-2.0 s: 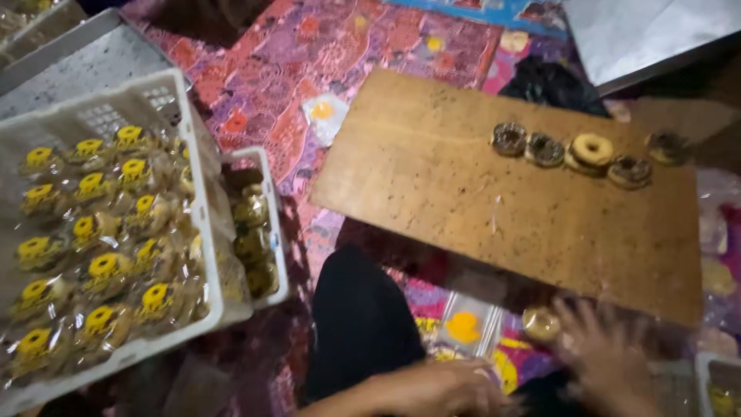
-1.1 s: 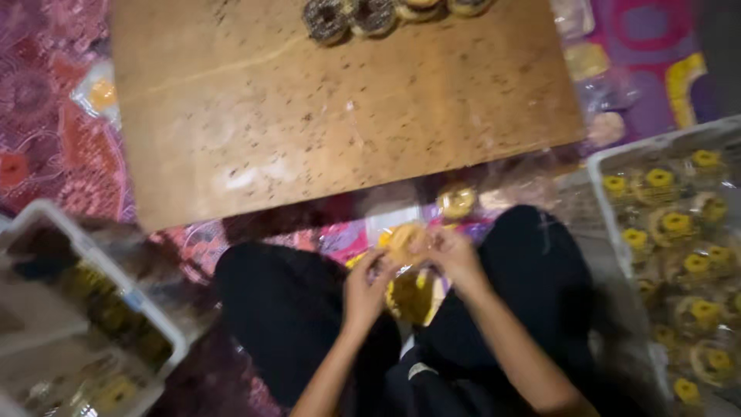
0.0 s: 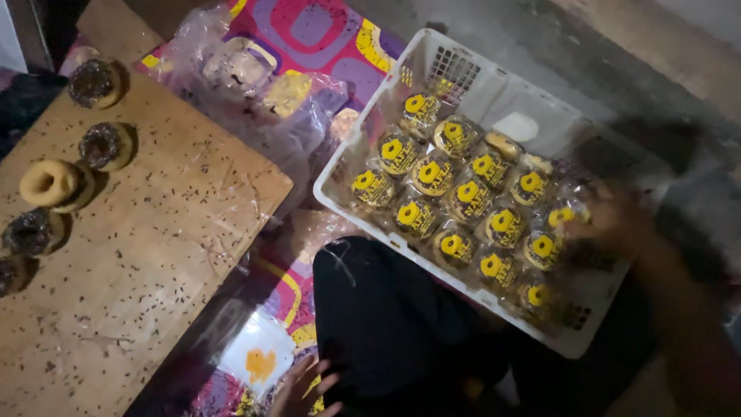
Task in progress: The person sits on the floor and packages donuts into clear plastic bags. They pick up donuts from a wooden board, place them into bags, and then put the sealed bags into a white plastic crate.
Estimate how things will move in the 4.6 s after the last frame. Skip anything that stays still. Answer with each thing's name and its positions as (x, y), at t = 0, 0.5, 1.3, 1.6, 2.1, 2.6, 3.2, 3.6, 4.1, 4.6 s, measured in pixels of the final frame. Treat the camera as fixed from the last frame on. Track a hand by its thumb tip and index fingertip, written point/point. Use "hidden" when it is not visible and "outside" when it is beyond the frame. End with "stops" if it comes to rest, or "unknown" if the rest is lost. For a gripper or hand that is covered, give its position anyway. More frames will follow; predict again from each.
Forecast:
bagged donut with yellow label: (567, 215) (560, 179) hidden hidden hidden hidden hidden hidden hidden hidden
bagged donut with yellow label: (511, 289) (583, 220) hidden hidden hidden hidden hidden hidden hidden hidden
donut with golden underside: (47, 183) (47, 183) (47, 183) (47, 183) (74, 158) (211, 350) outside outside outside outside
clear plastic bag with yellow label: hidden hidden (245, 341) (216, 386) (101, 370) (167, 354) outside outside outside outside
left hand: (290, 372)/(313, 357) (269, 362)/(287, 349) (279, 330)/(237, 321) (244, 365)/(209, 367) (126, 362)/(154, 324) (202, 323)/(185, 301) (272, 408)/(284, 387) outside outside outside
right hand: (566, 232)/(569, 193) (552, 181)/(560, 168) (255, 326)/(247, 316) (250, 375)/(231, 365) (141, 169)/(138, 158) (248, 324)/(237, 288) (286, 378)/(266, 374) outside outside outside

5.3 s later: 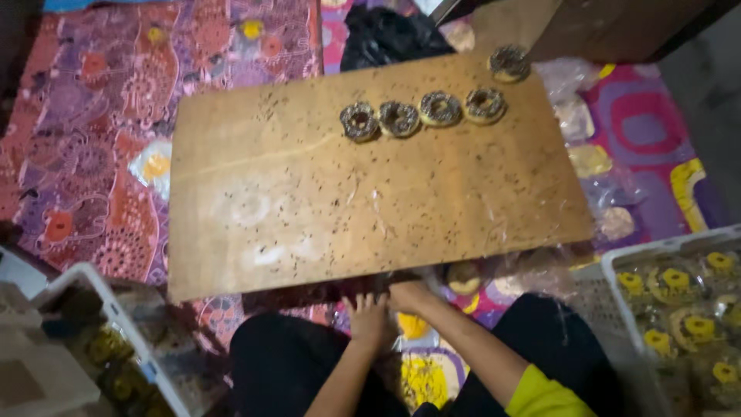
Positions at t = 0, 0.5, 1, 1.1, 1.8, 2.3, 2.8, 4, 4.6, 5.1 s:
chocolate sprinkle donut: (484, 105) (484, 105) (448, 287) (434, 289) (454, 398) outside (310, 398) (462, 293) stops
chocolate sprinkle donut: (440, 109) (440, 109) (440, 109) (440, 109) (440, 109) (440, 109) (440, 109) (440, 109) (399, 309) (415, 379)
clear plastic bag with yellow label: (411, 315) (310, 287) (427, 272) (423, 277) (448, 413) outside (308, 400) (462, 293) stops
clear plastic bag with yellow label: hidden (408, 315) (408, 315) (408, 315) (408, 315) (408, 315) (408, 315) (319, 293) (375, 291) (411, 368)
left hand: (391, 320)/(381, 291) (280, 293)/(306, 272) (376, 260)/(400, 247) (396, 271)/(402, 257) (434, 367)/(448, 361) (381, 397)/(413, 381) (308, 415)/(304, 402) (292, 282)/(321, 266) (372, 287)/(360, 270) (396, 345)/(405, 334)
right hand: (389, 307)/(396, 301) (457, 156)/(505, 108) (450, 315)/(523, 254) (443, 316)/(503, 257) (465, 373)/(457, 352) outside/(401, 393) (347, 372)/(349, 365) (436, 155)/(474, 96) (425, 315)/(465, 252) (435, 328)/(426, 312)

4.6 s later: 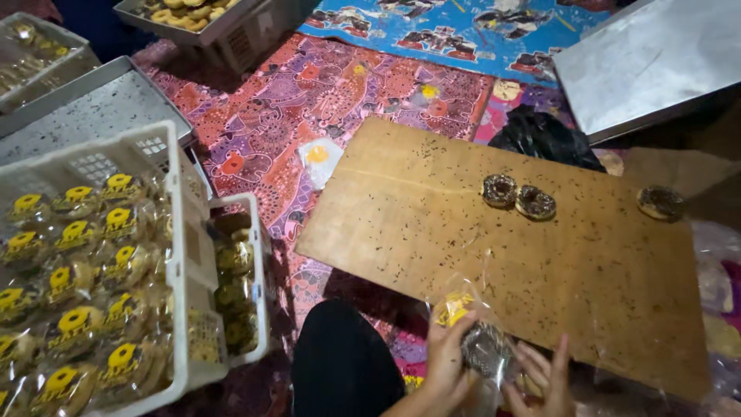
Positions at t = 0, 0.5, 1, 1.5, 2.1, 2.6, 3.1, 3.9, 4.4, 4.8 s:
chocolate sprinkle donut: (486, 350) outside (415, 401) (357, 382) (544, 369) stops
chocolate sprinkle donut: (535, 203) (535, 203) (535, 203) (535, 203) (535, 203) (535, 203) (549, 204) (500, 382) outside outside
clear plastic bag with yellow label: (469, 324) (477, 413) (414, 397) (356, 383) (544, 369) stops
clear plastic bag with yellow label: (471, 376) (471, 376) (471, 376) (471, 376) (458, 384) (446, 352) (427, 285) (496, 384) outside outside
left hand: (471, 319)/(461, 302) (473, 380)/(482, 377) outside (331, 407)/(326, 400) (442, 370)/(443, 344) (429, 344)/(419, 331) (406, 266)/(424, 265) (483, 363)/(478, 347) outside (439, 407)/(457, 409)
right hand: (500, 376)/(566, 333) (509, 390)/(505, 371) (506, 408)/(504, 386) (375, 408)/(382, 401) (482, 363)/(485, 355) (450, 379)/(459, 343) (529, 229)/(594, 190) (518, 387)/(527, 367) outside (444, 414)/(436, 406)

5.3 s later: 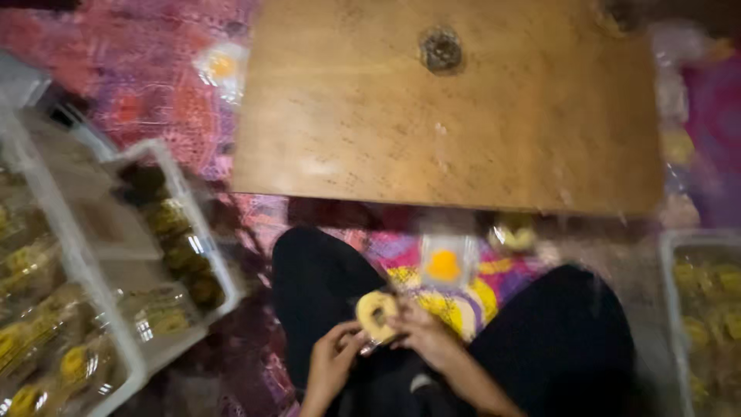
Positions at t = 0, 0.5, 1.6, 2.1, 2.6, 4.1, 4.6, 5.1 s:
chocolate sprinkle donut: (379, 316) (558, 226) (558, 226) (558, 226) (558, 226) (558, 226) hidden hidden
chocolate sprinkle donut: (441, 51) (441, 51) (441, 51) (484, 229) (461, 269) (390, 296) (532, 247) (529, 249)
clear plastic bag with yellow label: (379, 317) (558, 226) (558, 226) (558, 226) (558, 226) (558, 226) hidden hidden
clear plastic bag with yellow label: (446, 261) (445, 270) (366, 235) (462, 216) (460, 268) (389, 297) (531, 248) (528, 249)
left hand: (366, 335)/(365, 324) (430, 274)/(427, 247) (340, 215)/(362, 206) (432, 197)/(447, 191) (471, 262)/(450, 241) (374, 318)/(370, 305) (466, 265)/(461, 243) (438, 275)/(426, 240)
right hand: (401, 313)/(400, 301) (461, 253)/(462, 243) (449, 115)/(501, 58) (478, 255)/(551, 196) (496, 280)/(524, 256) (411, 296)/(411, 294) (517, 259)/(532, 251) (445, 272)/(448, 270)

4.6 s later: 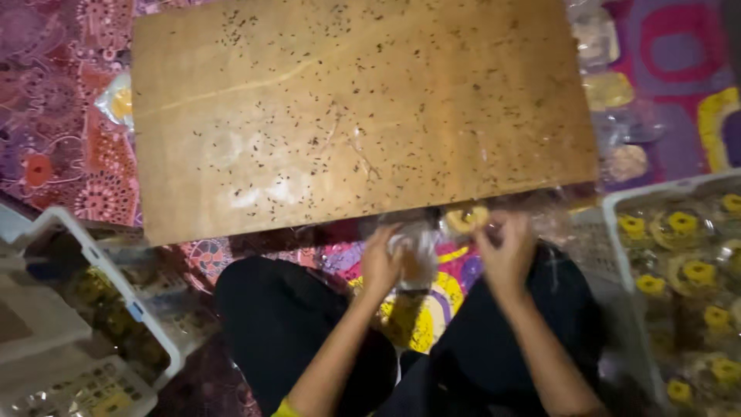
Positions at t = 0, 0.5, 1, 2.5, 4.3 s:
chocolate sprinkle donut: outside outside outside (416, 406) (628, 246)
clear plastic bag with yellow label: (411, 250) (394, 237) (288, 179) outside outside
left hand: (413, 244)/(405, 222) (388, 264)/(366, 231) (293, 200)/(316, 185) (394, 386)/(410, 372) (424, 288)/(431, 261)
right hand: (461, 225)/(474, 214) (396, 256)/(400, 251) outside (449, 340)/(437, 321) (691, 252)/(667, 237)

